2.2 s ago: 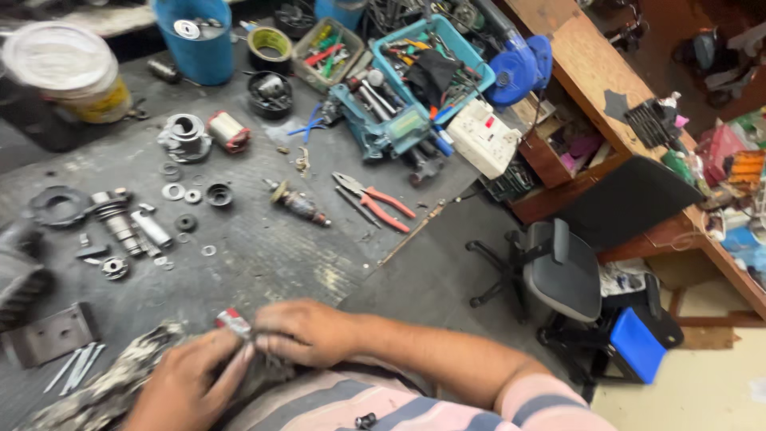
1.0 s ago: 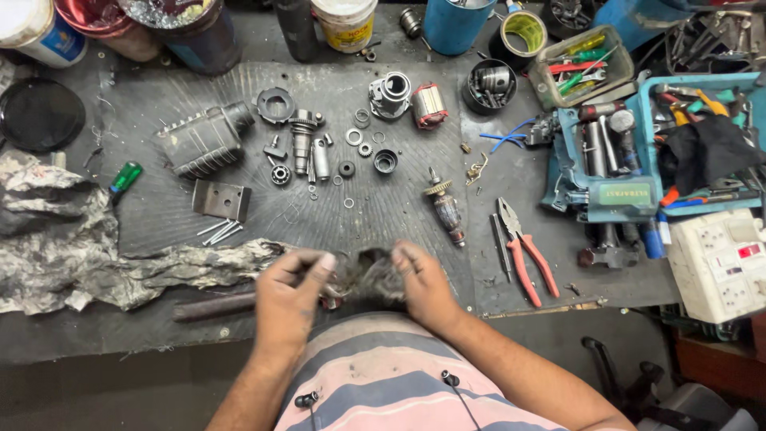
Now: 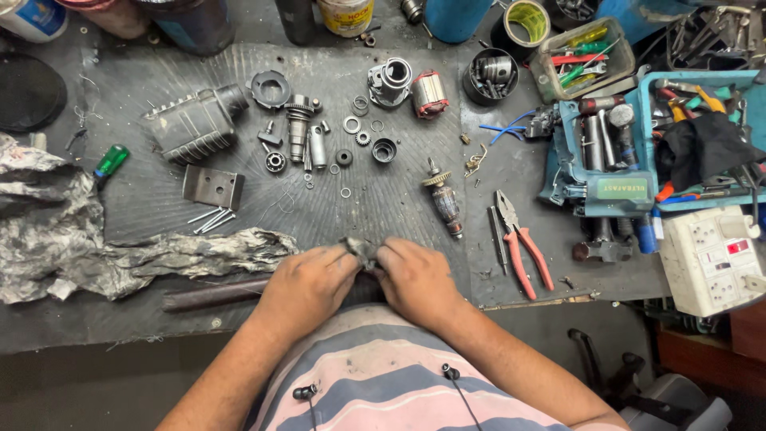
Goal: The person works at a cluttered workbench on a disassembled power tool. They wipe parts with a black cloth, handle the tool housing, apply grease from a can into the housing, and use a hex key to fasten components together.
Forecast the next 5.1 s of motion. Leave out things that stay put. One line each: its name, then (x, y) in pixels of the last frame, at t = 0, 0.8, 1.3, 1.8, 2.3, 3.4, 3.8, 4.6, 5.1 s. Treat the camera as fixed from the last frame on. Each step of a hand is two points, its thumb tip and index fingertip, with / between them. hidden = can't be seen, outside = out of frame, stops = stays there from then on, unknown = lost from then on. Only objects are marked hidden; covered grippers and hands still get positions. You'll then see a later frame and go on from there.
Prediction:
long grease-stained rag: (221, 254) (184, 264) (241, 306) (32, 314) (120, 396) outside outside hidden hidden
left hand: (351, 274)/(350, 266) (260, 259)/(261, 244) (233, 325)/(232, 255) outside/(4, 273) (91, 421)/(42, 387) outside outside outside outside
right hand: (378, 273)/(381, 259) (394, 291)/(386, 273) (282, 330)/(265, 315) (232, 331)/(221, 293) (190, 411)/(189, 388) outside outside outside outside

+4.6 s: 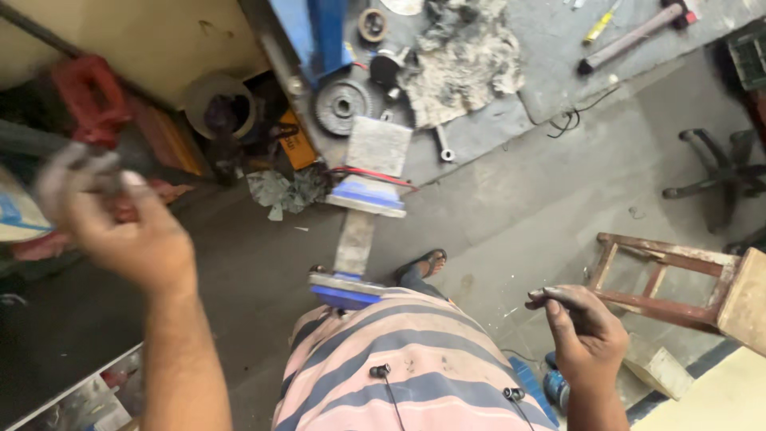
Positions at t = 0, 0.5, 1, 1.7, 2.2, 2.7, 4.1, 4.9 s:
wide stained white rag: (461, 62) (461, 62) (461, 62) (461, 62) (509, 66) (502, 140) (604, 22) outside
left hand: (126, 169)/(104, 150) (410, 203)/(402, 198) (495, 95)/(487, 63) outside (514, 9)/(495, 21) (539, 140)/(518, 138) (581, 68)/(576, 54) (661, 41)/outside
right hand: (550, 301)/(547, 291) (618, 260)/(614, 252) (673, 223)/(674, 211) (734, 95)/(728, 85) outside outside outside (669, 65)/(640, 16)

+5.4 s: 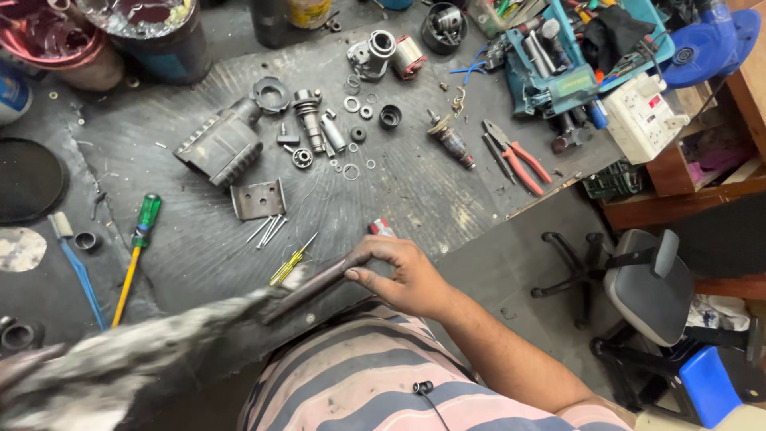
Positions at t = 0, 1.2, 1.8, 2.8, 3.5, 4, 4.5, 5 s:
wide stained white rag: (138, 353) hidden hidden (87, 295) stops
black cloth: (613, 34) hidden outside (575, 241) (567, 346) (521, 278) (504, 236) (490, 175)
left hand: (102, 333)/(59, 310) (495, 264)/(504, 237) (696, 49)/(705, 23) (481, 273)/(472, 217) (475, 367)/(482, 325) (446, 319)/(463, 284) (440, 269)/(452, 231) (452, 144)/(443, 177)
right hand: (355, 276)/(352, 268) (583, 284)/(539, 261) (603, 257)/(590, 240) (588, 242)/(587, 193) (550, 274)/(517, 272) (524, 270)/(487, 230) (470, 204)/(467, 201) (503, 204)/(412, 205)

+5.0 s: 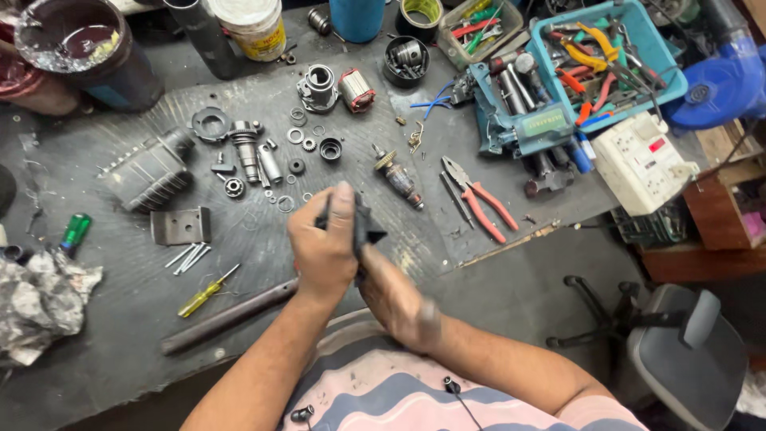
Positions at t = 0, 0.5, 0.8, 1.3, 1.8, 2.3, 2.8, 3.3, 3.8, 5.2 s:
black cloth: (357, 227) (365, 201) (386, 221) (382, 198) (467, 187) (445, 254) (406, 217) (445, 213) (464, 190) (232, 314)
left hand: (343, 188)/(346, 220) (336, 212)/(353, 175) (377, 195)/(387, 204) (360, 216)/(382, 186) (406, 208)/(387, 185) (431, 246)/(459, 213) (386, 214)/(387, 184) (396, 220)/(435, 191) (437, 236)/(454, 189) (256, 350)/(225, 282)
right hand: (395, 257)/(333, 245) (453, 217)/(404, 183) (385, 225)/(438, 173) (429, 250)/(433, 205) (491, 143)/(452, 160) (384, 194)/(369, 172) (467, 199)/(395, 209) (450, 236)/(452, 181) (495, 152)/(450, 166) (352, 287)/(341, 257)

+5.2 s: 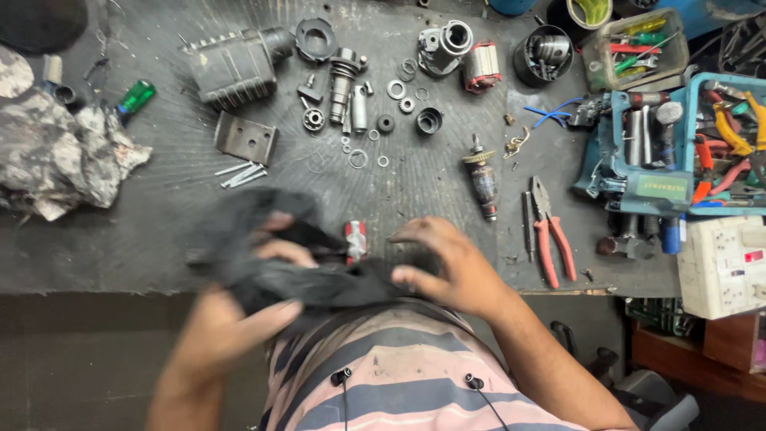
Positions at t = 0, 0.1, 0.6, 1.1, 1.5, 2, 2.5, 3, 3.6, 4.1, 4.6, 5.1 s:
black cloth: (281, 263) (141, 275) (170, 233) (172, 188) (233, 185) (174, 216) (232, 204) (229, 183) (225, 168) (279, 221) (241, 204) (257, 179)
tiny metal washer: (346, 148) (346, 148) (346, 148) (346, 148) (346, 148) (346, 148) (346, 148) (346, 148) (346, 148) (346, 148) (354, 154) (361, 159)
left hand: (296, 312)/(283, 225) (205, 321)/(170, 221) (169, 310)/(191, 263) (168, 236)/(164, 217) (213, 288)/(251, 265) (70, 259)/(51, 246) (239, 286)/(230, 247) (264, 277)/(264, 263) (254, 245)/(246, 238) (310, 231)/(291, 217) (210, 209)/(226, 204) (279, 193)/(271, 181)
right hand: (403, 279)/(404, 244) (378, 294)/(375, 257) (271, 304)/(270, 271) (258, 288)/(261, 269) (360, 190)/(368, 177) (365, 189)/(364, 172) (387, 194)/(381, 183) (390, 185)/(381, 169) (387, 102)/(390, 94) (328, 222)/(336, 205) (345, 153)/(358, 150) (366, 167)/(373, 157)

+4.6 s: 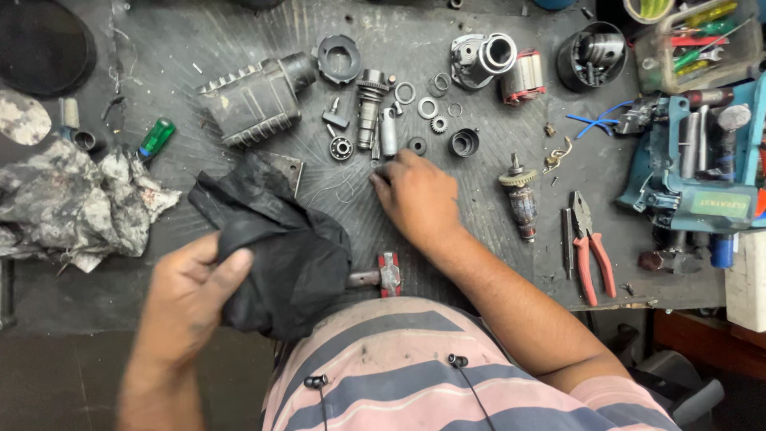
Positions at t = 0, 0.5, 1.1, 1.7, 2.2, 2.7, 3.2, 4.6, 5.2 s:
black cloth: (275, 251) (288, 221) (306, 225) (288, 229) (288, 231) (290, 229) (290, 230) (299, 234) (300, 231)
tiny metal washer: (383, 180) (391, 184) (392, 201) hidden hidden hidden hidden hidden hidden
left hand: (246, 263)/(260, 251) (312, 236)/(301, 220) (336, 205)/(373, 217) (374, 247)/(372, 256) (381, 247)/(371, 252) (372, 240)/(376, 234) (366, 252)/(369, 228) (329, 221)/(340, 224) (323, 212)/(338, 209)
right hand: (374, 180)/(387, 174) (396, 191)/(403, 180) (394, 214)/(399, 200) (391, 269)/(385, 252) (400, 248)/(397, 237) (399, 248)/(405, 232) (384, 233)/(390, 221) (390, 177)/(383, 167) (371, 212)/(382, 195)

